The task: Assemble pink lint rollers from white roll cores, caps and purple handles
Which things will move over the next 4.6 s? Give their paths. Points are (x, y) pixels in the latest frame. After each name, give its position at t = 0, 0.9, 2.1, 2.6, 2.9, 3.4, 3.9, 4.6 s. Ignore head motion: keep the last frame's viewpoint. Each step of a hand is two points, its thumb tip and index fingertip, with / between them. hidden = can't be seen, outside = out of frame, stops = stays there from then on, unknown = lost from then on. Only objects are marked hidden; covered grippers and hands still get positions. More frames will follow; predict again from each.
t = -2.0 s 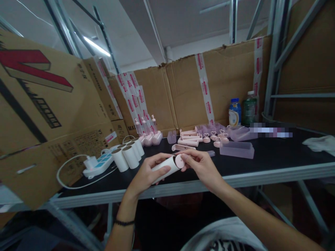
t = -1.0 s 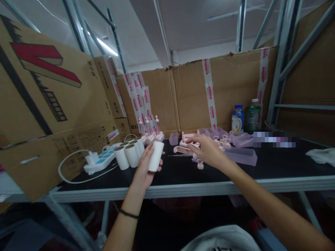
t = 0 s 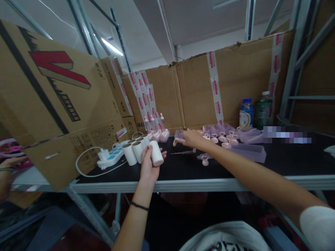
white lint roll: (156, 153) (164, 152) stops
pink roller frame: (180, 142) (175, 152) (172, 158) (171, 158) (172, 159) (173, 159) (170, 155) (171, 155)
left hand: (153, 147)/(152, 145) (160, 144)/(155, 145) (162, 147)/(160, 141) (167, 147)/(161, 142) (168, 148)/(162, 142) (169, 149)/(164, 143) (167, 148)/(160, 144) (167, 149)/(163, 144)
right hand: (180, 142)/(183, 137) (166, 136)/(169, 149) (167, 140)/(169, 144) (166, 141)/(164, 145) (167, 140)/(167, 145) (167, 141)/(166, 146) (168, 137)/(165, 141) (173, 132)/(160, 142)

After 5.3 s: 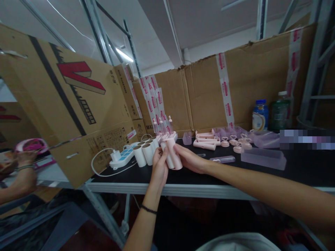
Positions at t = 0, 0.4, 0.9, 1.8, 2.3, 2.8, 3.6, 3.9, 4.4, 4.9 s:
white lint roll: (169, 156) (169, 156) (169, 156) (168, 156) (162, 155) (162, 156) (164, 157) stops
translucent purple handle: (222, 160) (222, 160) (222, 160) (222, 160) (222, 160) (217, 159) (185, 150) stops
left hand: (168, 148)/(166, 147) (168, 148)/(165, 148) (169, 148)/(165, 147) (168, 148)/(166, 146) (158, 149)/(163, 145) unknown
right hand: (174, 146)/(166, 145) (174, 147)/(167, 148) (174, 147)/(169, 148) (173, 147)/(168, 148) (188, 123)/(185, 122) (223, 161)/(218, 157) (189, 154)/(187, 151) (188, 154)/(187, 151) stops

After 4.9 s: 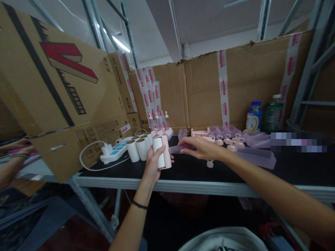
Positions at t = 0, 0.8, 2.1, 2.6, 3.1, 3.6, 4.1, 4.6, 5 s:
white lint roll: (159, 153) (159, 153) (173, 170) (156, 169) (149, 154) (142, 161) (143, 163) stops
pink roller frame: (166, 152) (166, 153) (177, 165) (160, 163) (154, 147) (149, 149) (150, 150) (151, 152) (153, 153)
translucent purple handle: (180, 149) (179, 149) (168, 144) (143, 137) (176, 144) (176, 149) (175, 151) (176, 153) (176, 155)
pink heart-loop cap: (210, 164) (210, 164) (210, 164) (209, 165) (189, 139) (183, 146) (184, 148) (184, 151) (184, 154)
left hand: (166, 146)/(164, 144) (166, 146)/(163, 143) (176, 149)/(172, 149) (156, 140)/(153, 139) (175, 151)/(177, 142) (178, 154)/(174, 153) (178, 155)/(175, 155) (178, 156)/(176, 156) (179, 159)/(176, 159)
right hand: (182, 152)/(180, 149) (181, 152)/(179, 149) (183, 143)/(183, 138) (205, 172)/(211, 163) (188, 138)/(188, 136) (181, 148)/(184, 148) (183, 149)/(185, 149) (185, 151)/(184, 152) (186, 152)/(184, 154)

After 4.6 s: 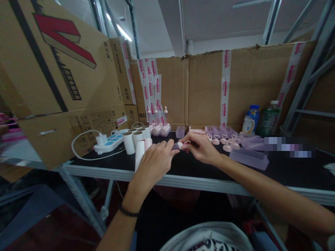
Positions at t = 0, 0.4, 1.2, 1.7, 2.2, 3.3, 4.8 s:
white lint roll: (140, 155) (141, 155) (135, 155) (136, 159) (134, 158) (136, 159) (147, 152)
translucent purple handle: (174, 146) (175, 148) (172, 151) (175, 152) (175, 150) (176, 148) (182, 139)
pink heart-loop cap: (182, 145) (181, 148) (177, 152) (179, 152) (180, 150) (180, 147) (193, 131)
left hand: (176, 151)/(173, 151) (176, 153)/(173, 153) (172, 156)/(169, 159) (175, 158)/(172, 158) (175, 157)/(172, 155) (178, 154)/(173, 152) (181, 145)/(181, 137)
right hand: (183, 145)/(183, 147) (184, 146)/(182, 149) (181, 154)/(177, 152) (183, 153)/(175, 148) (182, 150)/(175, 150) (179, 144)/(184, 156) (187, 127)/(190, 139)

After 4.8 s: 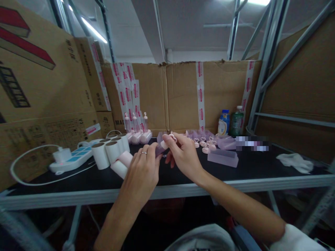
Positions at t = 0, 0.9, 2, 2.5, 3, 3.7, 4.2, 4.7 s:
white lint roll: (119, 169) (122, 170) (163, 166) (160, 167) (159, 167) (154, 166) (151, 167) (151, 170)
pink roller frame: (126, 159) (128, 160) (167, 167) (166, 166) (166, 164) (154, 157) (151, 158) (159, 161)
translucent purple handle: (159, 149) (162, 146) (171, 142) (177, 140) (188, 145) (186, 147) (188, 148) (189, 153)
pink heart-loop cap: (167, 142) (168, 137) (183, 127) (190, 126) (206, 136) (209, 140) (212, 142) (218, 144)
left hand: (159, 156)/(159, 147) (157, 155)/(161, 137) (166, 160)/(165, 159) (170, 171)/(161, 155) (164, 170)/(163, 155) (135, 155)/(162, 150) (134, 154)/(162, 150) (139, 141)/(157, 149)
right hand: (163, 137)/(167, 149) (164, 129)/(166, 142) (179, 120)/(177, 129) (188, 119)/(186, 128) (209, 129)/(200, 135) (211, 134)/(203, 137) (215, 136)/(204, 138) (221, 139)/(211, 142)

